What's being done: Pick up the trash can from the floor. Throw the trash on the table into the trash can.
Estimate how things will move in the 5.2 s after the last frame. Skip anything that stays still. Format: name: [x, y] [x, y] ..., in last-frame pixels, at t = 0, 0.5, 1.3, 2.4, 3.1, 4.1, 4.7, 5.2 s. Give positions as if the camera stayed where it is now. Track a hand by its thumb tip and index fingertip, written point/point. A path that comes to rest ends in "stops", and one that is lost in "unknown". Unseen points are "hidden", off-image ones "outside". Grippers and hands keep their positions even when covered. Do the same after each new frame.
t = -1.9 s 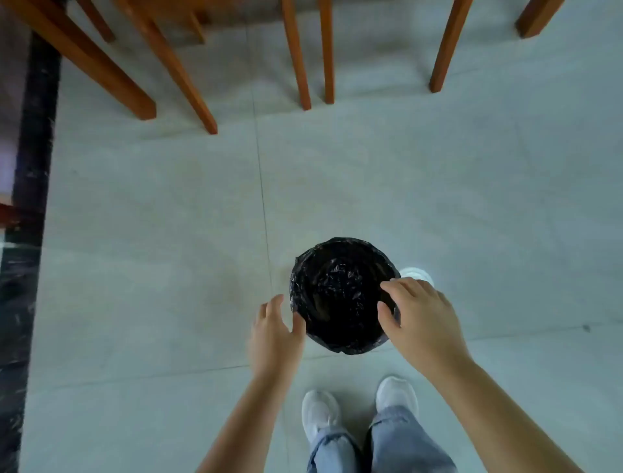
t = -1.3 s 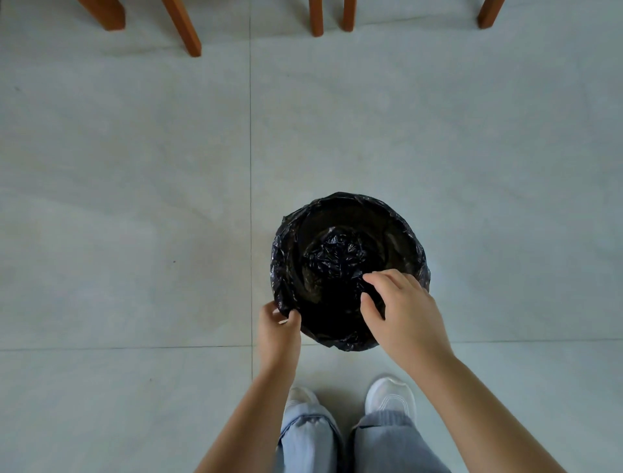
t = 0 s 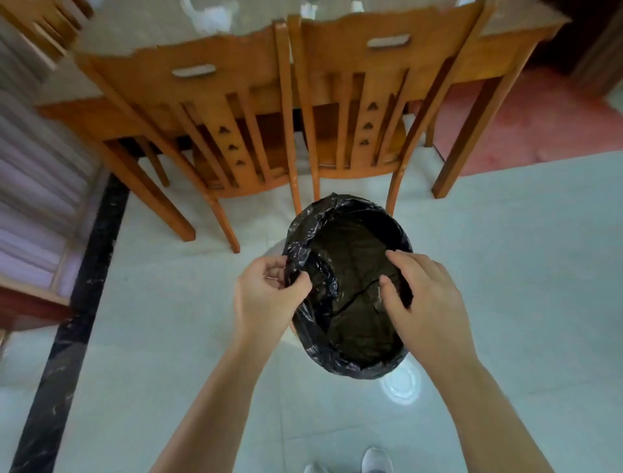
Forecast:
trash can with black liner: [345, 287] [356, 254] outside outside outside outside outside outside
left hand: [309, 272]/[294, 259] [241, 185]/[218, 160] outside outside outside outside outside outside
right hand: [384, 275]/[387, 251] [513, 220]/[531, 161] outside outside outside outside outside outside

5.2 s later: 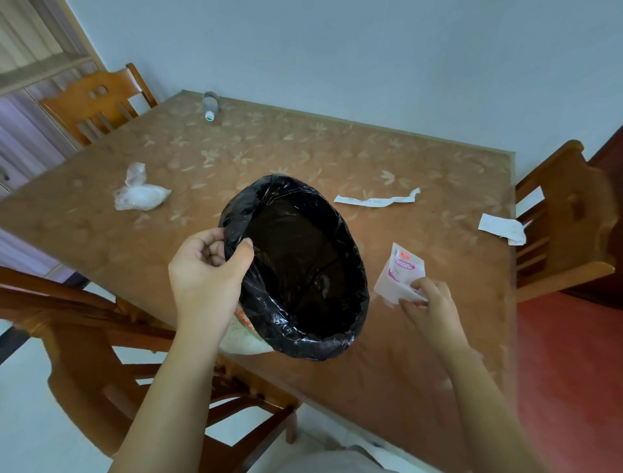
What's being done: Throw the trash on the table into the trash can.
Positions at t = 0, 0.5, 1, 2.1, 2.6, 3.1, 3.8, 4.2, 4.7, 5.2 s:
trash can with black liner: [293, 267] [281, 258] [188, 255] [63, 197] [138, 173] [115, 166] [21, 178] outside [20, 139] [73, 133]
white and pink plastic wrapper: [400, 275] [312, 220] [198, 283] [71, 224] [138, 193] [114, 185] [26, 203] outside [24, 160] [72, 150]
small crumpled white tissue: [277, 251] [277, 251] [277, 251] [277, 251] [277, 251] [259, 257] [29, 187] outside [21, 144] [73, 137]
left hand: [247, 238]/[235, 229] [226, 224]/[213, 218] [116, 236]/[94, 236] [25, 172]/[12, 166] [113, 153]/[111, 150] [94, 148]/[87, 142] outside outside outside/[0, 115] [55, 116]/[52, 113]
right hand: [403, 302]/[407, 290] [333, 254]/[334, 238] [296, 256]/[292, 235] [239, 258]/[248, 250] [261, 247]/[275, 244] [251, 256]/[257, 258] [115, 197]/[95, 194] [113, 206]/[107, 206] [189, 215]/[203, 211] [212, 226]/[228, 217]

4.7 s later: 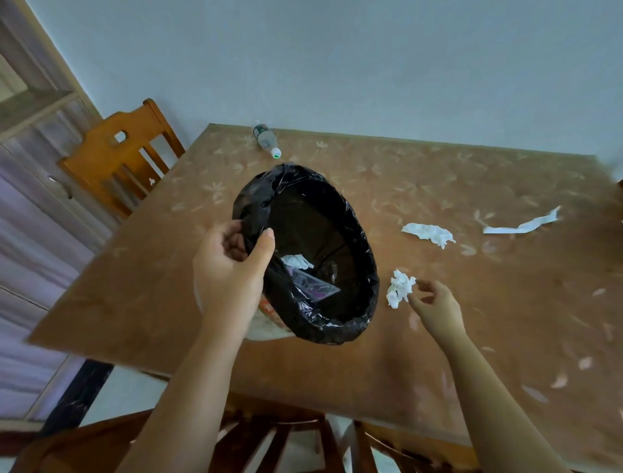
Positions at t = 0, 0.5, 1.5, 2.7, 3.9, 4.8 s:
trash can with black liner: [305, 256] [329, 226] [249, 259] [112, 240] [95, 262] [151, 436]
white and pink plastic wrapper: [311, 285] [330, 248] [245, 286] [115, 260] [98, 289] outside
small crumpled white tissue: [297, 261] [320, 235] [256, 261] [120, 247] [113, 265] hidden
crumpled white tissue: [400, 288] [399, 288] [338, 245] hidden hidden hidden
clear plastic bag: hidden hidden hidden [270, 268] [216, 225] [207, 409]
left hand: [268, 228]/[258, 223] [297, 206]/[291, 202] [201, 232]/[187, 224] [81, 228]/[66, 225] [58, 236]/[43, 234] [119, 362]/[85, 354]
right hand: [410, 292]/[415, 281] [392, 292]/[399, 275] [344, 240]/[348, 238] [265, 262]/[270, 250] [199, 221]/[204, 223] outside

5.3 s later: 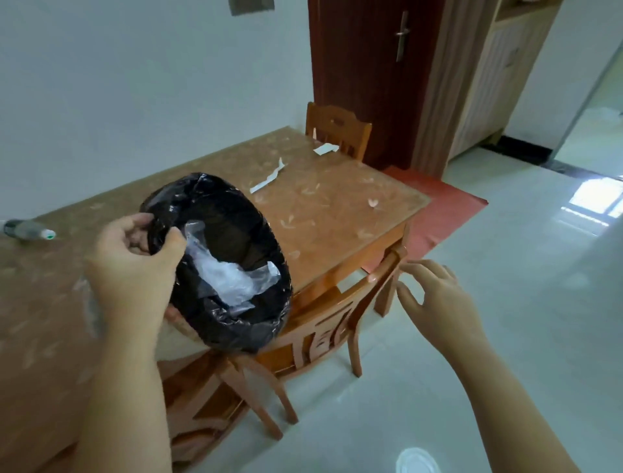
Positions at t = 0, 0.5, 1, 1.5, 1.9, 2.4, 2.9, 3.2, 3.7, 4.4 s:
trash can with black liner: [216, 264] [351, 204] [393, 149] [417, 122] [392, 108] [351, 106] [329, 101] [325, 98] [328, 100] [337, 94]
white and pink plastic wrapper: [233, 300] [366, 234] [407, 169] [432, 136] hidden hidden hidden hidden hidden hidden
clear plastic bag: [230, 277] [359, 211] [398, 154] [421, 124] [396, 109] [355, 107] [333, 102] [328, 99] [331, 100] [339, 95]
rectangular piece of white paper: [326, 148] [326, 148] [326, 148] [326, 148] [326, 148] [326, 148] [326, 148] [327, 149] [327, 154] [321, 130]
left hand: [170, 224]/[152, 215] [306, 171]/[295, 162] [363, 131]/[352, 126] [393, 108]/[381, 108] [370, 102]/[369, 95] [336, 103]/[332, 97] [323, 98]/[317, 96] [319, 97]/[316, 93] [325, 96]/[321, 95] [332, 91]/[330, 86]
right hand: [398, 283]/[399, 269] [429, 217]/[427, 207] [445, 167]/[442, 162] [452, 121]/[447, 118] [407, 116]/[400, 114] [359, 122]/[353, 123] [327, 133]/[318, 133] [324, 145]/[315, 147] [323, 151]/[320, 153] [316, 125]/[317, 124]

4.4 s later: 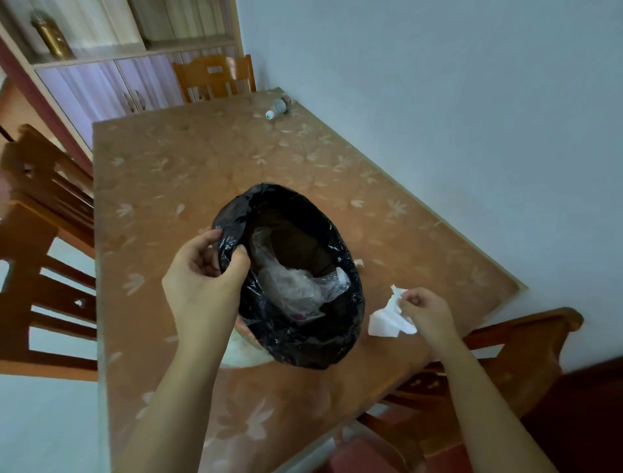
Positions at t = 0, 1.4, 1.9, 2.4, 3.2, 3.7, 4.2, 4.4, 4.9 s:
trash can with black liner: [288, 277] [121, 293] [182, 243] [230, 202] [218, 224] [175, 247] outside outside outside
clear plastic bag: [295, 286] [135, 290] [192, 244] [237, 207] [222, 227] [166, 250] outside outside outside
long white paper strip: [307, 246] [307, 246] [307, 246] [314, 249] [298, 198] [180, 243] outside outside outside
left hand: [238, 242]/[225, 229] [76, 271]/[53, 265] unknown
right hand: [398, 301]/[398, 301] [215, 260]/[201, 253] unknown

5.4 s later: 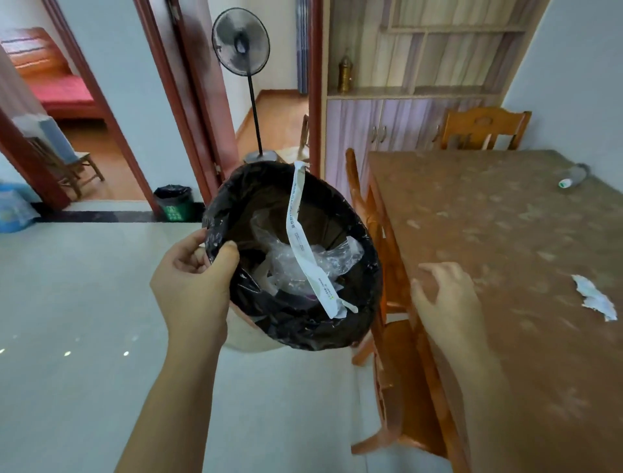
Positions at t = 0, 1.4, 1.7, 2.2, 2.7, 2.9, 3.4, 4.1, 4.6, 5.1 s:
trash can with black liner: [291, 257] [494, 169] [518, 174] [536, 176] [531, 174] [528, 173] [498, 166] [457, 130] [364, 63] [284, 87]
clear plastic bag: [302, 264] [495, 172] [518, 178] [535, 180] [530, 178] [527, 176] [499, 168] [458, 133] [366, 66] [285, 89]
long white paper strip: [304, 249] [504, 156] [530, 163] [546, 166] [541, 162] [538, 159] [509, 149] [465, 116] [368, 54] [286, 81]
elongated crumpled white tissue: [594, 297] [594, 297] [594, 297] [595, 298] [572, 297] [581, 277] [604, 188] [444, 140] [358, 78] hidden
left hand: [230, 241]/[217, 226] [480, 142]/[476, 144] [504, 152]/[504, 150] [522, 154]/[523, 152] [519, 155]/[520, 150] [516, 152]/[516, 148] [490, 147]/[488, 140] [441, 111]/[439, 106] [343, 50]/[341, 47] [270, 78]/[266, 77]
right hand: [413, 276]/[418, 264] [542, 271]/[556, 273] [565, 284]/[578, 287] [585, 296]/[604, 306] [568, 298]/[563, 300] [572, 279]/[566, 278] [588, 197]/[591, 195] [500, 136]/[507, 131] [397, 73]/[402, 68] [319, 98]/[323, 95]

